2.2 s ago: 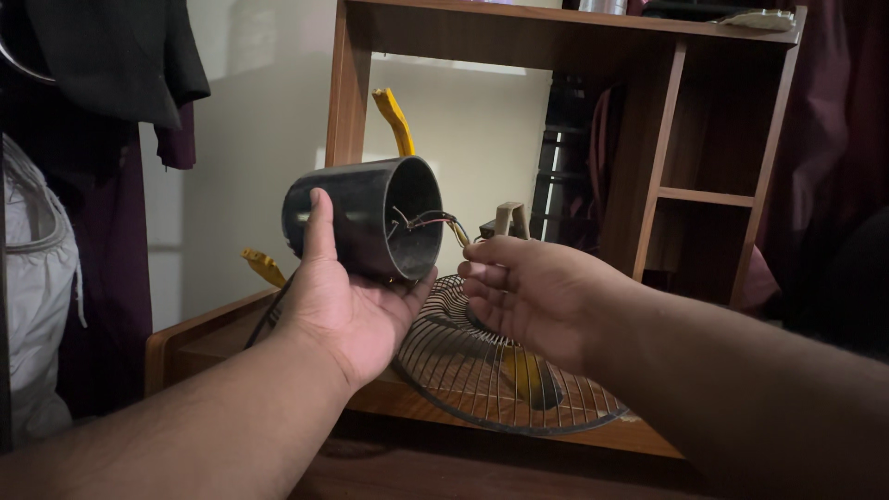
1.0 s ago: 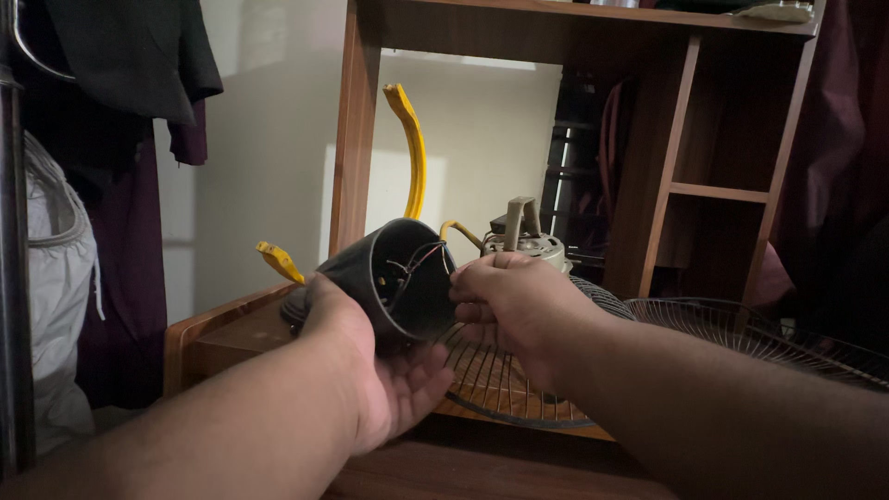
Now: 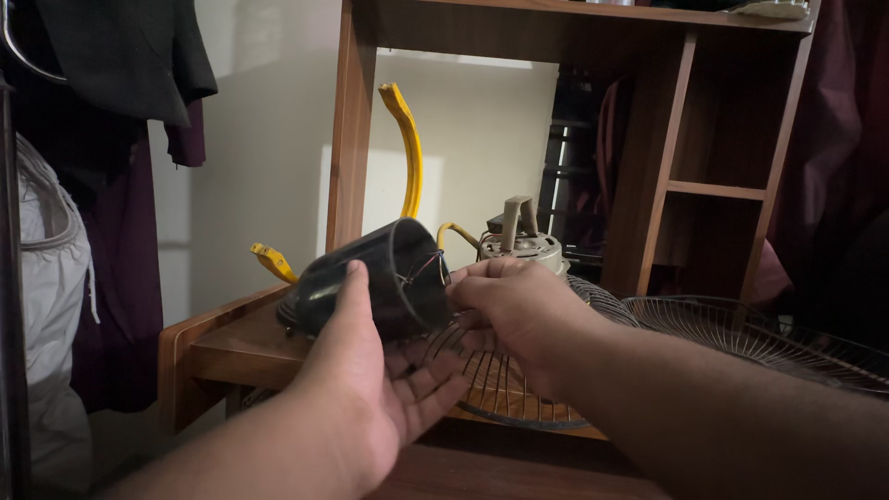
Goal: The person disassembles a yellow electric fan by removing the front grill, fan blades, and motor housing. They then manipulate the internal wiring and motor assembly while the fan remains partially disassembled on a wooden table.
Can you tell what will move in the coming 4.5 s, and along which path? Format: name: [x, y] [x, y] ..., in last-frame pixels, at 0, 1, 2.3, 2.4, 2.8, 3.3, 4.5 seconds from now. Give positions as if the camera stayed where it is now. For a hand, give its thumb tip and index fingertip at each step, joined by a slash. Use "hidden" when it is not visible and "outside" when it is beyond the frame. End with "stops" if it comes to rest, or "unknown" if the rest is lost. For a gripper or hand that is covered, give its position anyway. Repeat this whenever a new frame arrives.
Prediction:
black plastic motor housing: [372, 282] [378, 296] [345, 295] stops
left hand: [355, 263]/[431, 315] [399, 345]/[333, 335] [433, 371]/[442, 395] [444, 327]/[475, 341] [453, 296]/[476, 299] [444, 268]/[451, 289] [448, 273]/[455, 293]
right hand: [449, 285]/[448, 289] [448, 287]/[453, 299] [464, 278]/[460, 291] [465, 274]/[463, 289] [474, 277]/[477, 281] [478, 278]/[465, 289] [475, 286]/[473, 298]

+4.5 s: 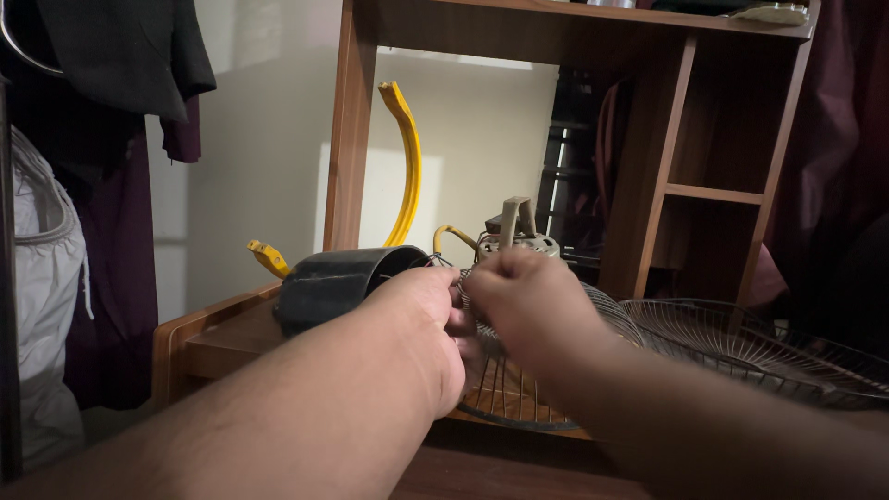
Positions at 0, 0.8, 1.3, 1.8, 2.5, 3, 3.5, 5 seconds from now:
right hand: [475, 285]/[473, 298] [480, 278]/[476, 297] [477, 281]/[476, 298] [489, 287]/[482, 301] [475, 289]/[488, 292] [502, 286]/[486, 308] [489, 294]/[489, 300] [483, 284]/[492, 296]

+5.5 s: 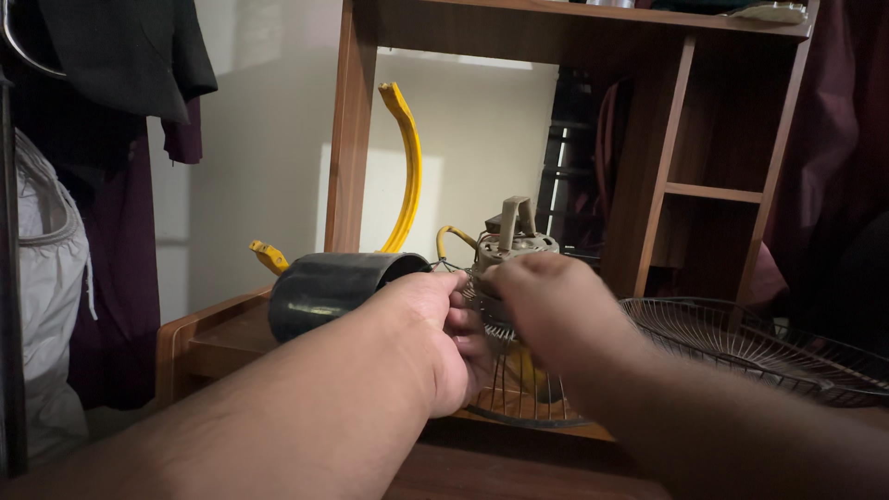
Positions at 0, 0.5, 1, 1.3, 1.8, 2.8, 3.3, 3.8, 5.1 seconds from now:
black plastic motor housing: [342, 293] [342, 293] [342, 293] [342, 293] [342, 293] [342, 293] [359, 318] [358, 313] [371, 285]
bundle of electrical wires: [461, 272] [464, 273] [459, 274] [460, 274] [466, 276] [462, 276] [452, 275] [438, 274] [440, 260]
left hand: [459, 275]/[451, 296] [457, 276]/[456, 295] [468, 277]/[453, 296] [464, 273]/[456, 295] [456, 267]/[462, 287] [464, 297]/[480, 325] [350, 265]/[372, 328] [352, 261]/[393, 313] [364, 232]/[413, 284]
right hand: [496, 273]/[492, 298] [491, 284]/[505, 297] [478, 268]/[473, 290] [474, 274]/[471, 299] [471, 273]/[472, 295] [480, 267]/[480, 282] [477, 272]/[477, 289] [438, 299]/[428, 310] [412, 273]/[420, 287]

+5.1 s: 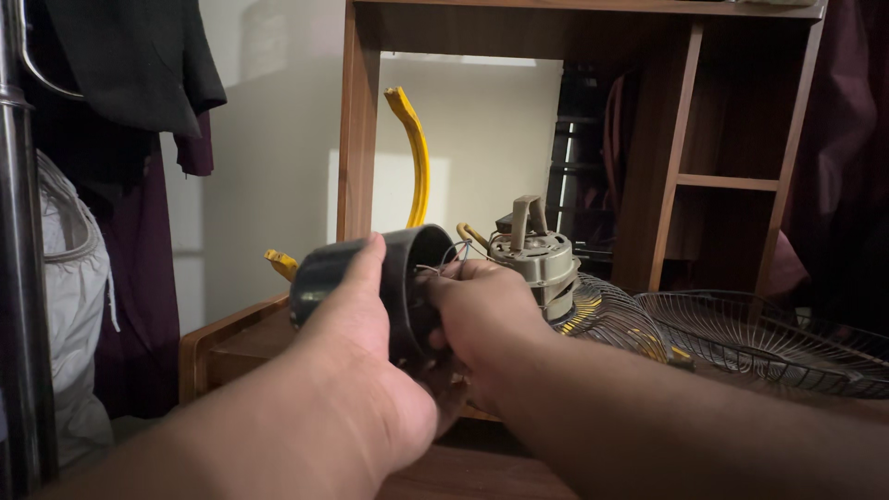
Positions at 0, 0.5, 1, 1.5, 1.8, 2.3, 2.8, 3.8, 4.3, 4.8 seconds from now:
black plastic motor housing: [378, 289] [374, 276] [331, 307] [336, 325] [325, 341] [334, 428] [354, 439] [412, 464] stops
bundle of electrical wires: [447, 261] [465, 244] [504, 219] [539, 240] [531, 248] [516, 261] [507, 274] [489, 293] stops
left hand: [370, 237]/[420, 286] [352, 221]/[397, 261] [336, 255]/[353, 321] [378, 272]/[385, 372] [360, 283]/[395, 366] [364, 361]/[391, 443] [399, 401]/[397, 408] [483, 299]/[481, 294] [481, 297]/[485, 308] [471, 292]/[481, 305]
right hand: [420, 276]/[428, 288] [454, 237]/[460, 259] [529, 199]/[525, 223] [537, 238]/[531, 264] [538, 241]/[534, 273] [513, 260]/[516, 284] [503, 278]/[503, 300] [496, 297]/[488, 305] [496, 306]/[491, 311] [506, 302]/[496, 308]

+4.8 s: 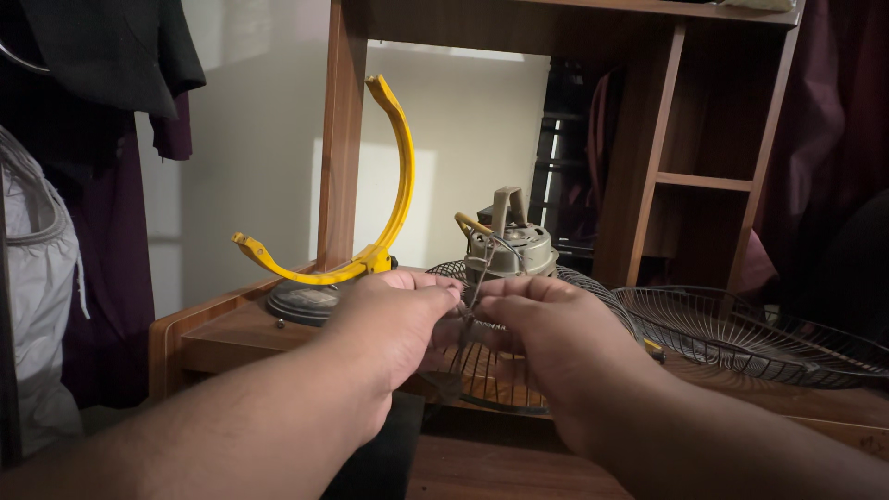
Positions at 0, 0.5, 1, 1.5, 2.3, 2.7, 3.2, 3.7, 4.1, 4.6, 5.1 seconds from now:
bundle of electrical wires: [471, 293] [469, 291] [473, 292] [476, 283] [478, 280] [478, 281] [478, 278] [478, 277] [480, 276] [491, 270] [492, 272]
left hand: [453, 285]/[463, 297] [454, 286]/[462, 293] [465, 275]/[469, 296] [470, 266]/[477, 293] [470, 261]/[466, 285] [472, 270]/[462, 275] [472, 257]/[468, 292] [469, 271]/[460, 290] [462, 235]/[466, 273] [483, 244]/[478, 269] [478, 248]/[485, 264]
right hand: [488, 295]/[478, 301] [475, 310]/[468, 311] [475, 308]/[470, 305] [483, 268]/[484, 289] [481, 276]/[484, 299] [482, 281]/[486, 303] [486, 285]/[486, 306] [481, 274]/[485, 297] [481, 279]/[485, 299] [497, 266]/[493, 290] [497, 281]/[498, 299]

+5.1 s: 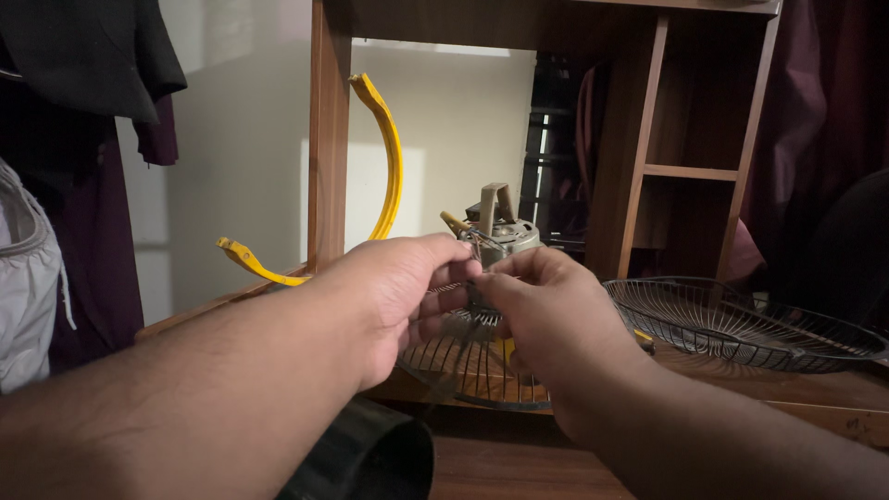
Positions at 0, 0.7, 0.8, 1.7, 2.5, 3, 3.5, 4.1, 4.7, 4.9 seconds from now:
bundle of electrical wires: [478, 268] [480, 270] [482, 269] [481, 262] [487, 258] [486, 255] [490, 248] [478, 245] stops
left hand: [464, 244]/[470, 261] [471, 246]/[473, 267] [475, 245]/[477, 266] [474, 239]/[480, 262] [479, 241]/[483, 262] [489, 263]/[490, 268] [496, 257]/[487, 259] [492, 244]/[484, 241] [468, 242]/[490, 234] [467, 239]/[486, 231]
right hand: [483, 277]/[485, 295] [499, 276]/[486, 297] [505, 278]/[498, 301] [494, 273]/[494, 281] [506, 254]/[501, 297] [503, 245]/[497, 284] [499, 229]/[496, 264] [497, 244]/[487, 248] [494, 231]/[483, 244] [486, 225]/[485, 245]

